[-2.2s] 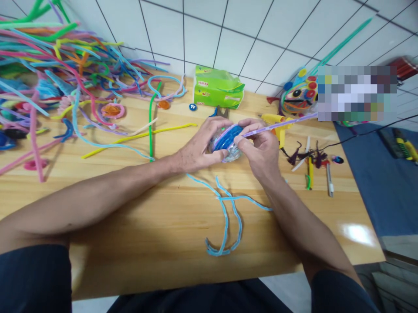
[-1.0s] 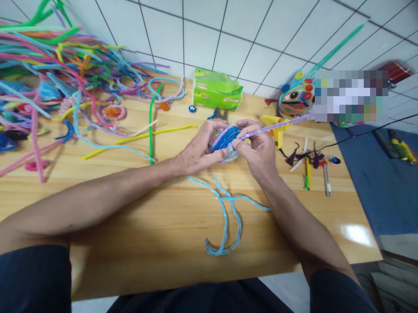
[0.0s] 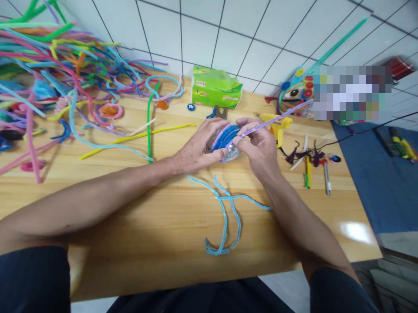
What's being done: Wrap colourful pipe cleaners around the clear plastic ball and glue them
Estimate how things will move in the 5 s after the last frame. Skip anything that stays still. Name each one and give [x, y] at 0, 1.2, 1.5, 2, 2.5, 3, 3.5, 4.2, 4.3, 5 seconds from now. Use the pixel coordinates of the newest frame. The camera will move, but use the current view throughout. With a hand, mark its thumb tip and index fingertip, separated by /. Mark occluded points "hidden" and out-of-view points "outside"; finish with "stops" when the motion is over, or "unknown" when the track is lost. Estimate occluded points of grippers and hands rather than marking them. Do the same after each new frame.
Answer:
purple pipe cleaner: [266, 123] [266, 124] [265, 124] [265, 125] [263, 125] [263, 126] [260, 125] [258, 125] [258, 125] [256, 128]

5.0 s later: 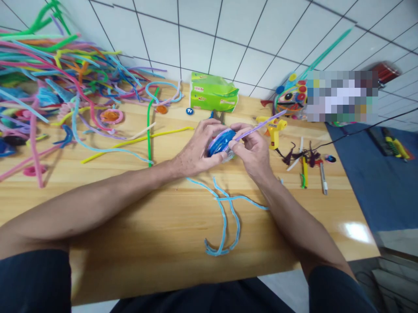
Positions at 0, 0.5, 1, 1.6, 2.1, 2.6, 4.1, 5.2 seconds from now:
purple pipe cleaner: [252, 130] [254, 130] [252, 129] [249, 123] [254, 125] [255, 120] [248, 111] [249, 110]
yellow hot glue gun: [272, 126] [272, 126] [272, 126] [272, 126] [274, 126] hidden [261, 145] [260, 145]
left hand: [225, 157]/[229, 129] [224, 158]/[231, 126] [221, 160]/[233, 136] [220, 158]/[234, 145] [221, 158]/[232, 132] [221, 157]/[231, 132] stops
right hand: [227, 143]/[232, 139] [228, 142]/[233, 140] [228, 142]/[233, 139] [243, 124]/[240, 131] [272, 136]/[282, 131] unknown

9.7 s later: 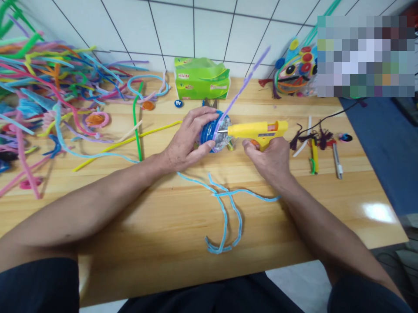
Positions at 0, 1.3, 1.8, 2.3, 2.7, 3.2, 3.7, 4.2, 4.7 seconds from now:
purple pipe cleaner: [240, 91] [240, 91] [240, 91] [239, 89] [253, 100] [254, 103] [253, 106] [247, 104] [245, 104]
left hand: [214, 152]/[220, 118] [214, 152]/[220, 119] [214, 153]/[220, 119] [212, 151]/[220, 119] [214, 151]/[224, 124] stops
right hand: [246, 142]/[254, 150] [246, 143]/[254, 150] [247, 144]/[252, 149] [247, 144]/[251, 151] [247, 143]/[251, 150] [248, 144]/[251, 146] [247, 145]/[251, 145] [247, 143]/[251, 143] [247, 142]/[250, 141]

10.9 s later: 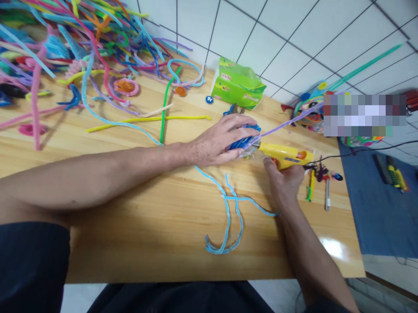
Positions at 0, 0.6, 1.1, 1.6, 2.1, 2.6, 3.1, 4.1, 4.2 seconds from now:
purple pipe cleaner: [287, 123] [288, 127] [287, 123] [287, 130] [285, 125] [282, 120] [276, 123] [281, 127] [281, 127]
yellow hot glue gun: [287, 155] [288, 154] [287, 154] [286, 155] [306, 146] [290, 129] [297, 124] stops
left hand: [240, 151]/[261, 136] [241, 152]/[261, 136] [241, 154]/[261, 137] [239, 151]/[261, 136] [241, 154]/[259, 134] [240, 151]/[256, 128] [239, 151]/[258, 129] [239, 152]/[255, 131] [239, 153]/[253, 131]
right hand: [266, 158]/[269, 160] [266, 158]/[270, 161] [266, 158]/[268, 160] [266, 158]/[269, 160] [282, 150]/[285, 154] [280, 135]/[286, 134] [254, 134]/[260, 128] [249, 136]/[254, 135] [248, 136]/[253, 135]

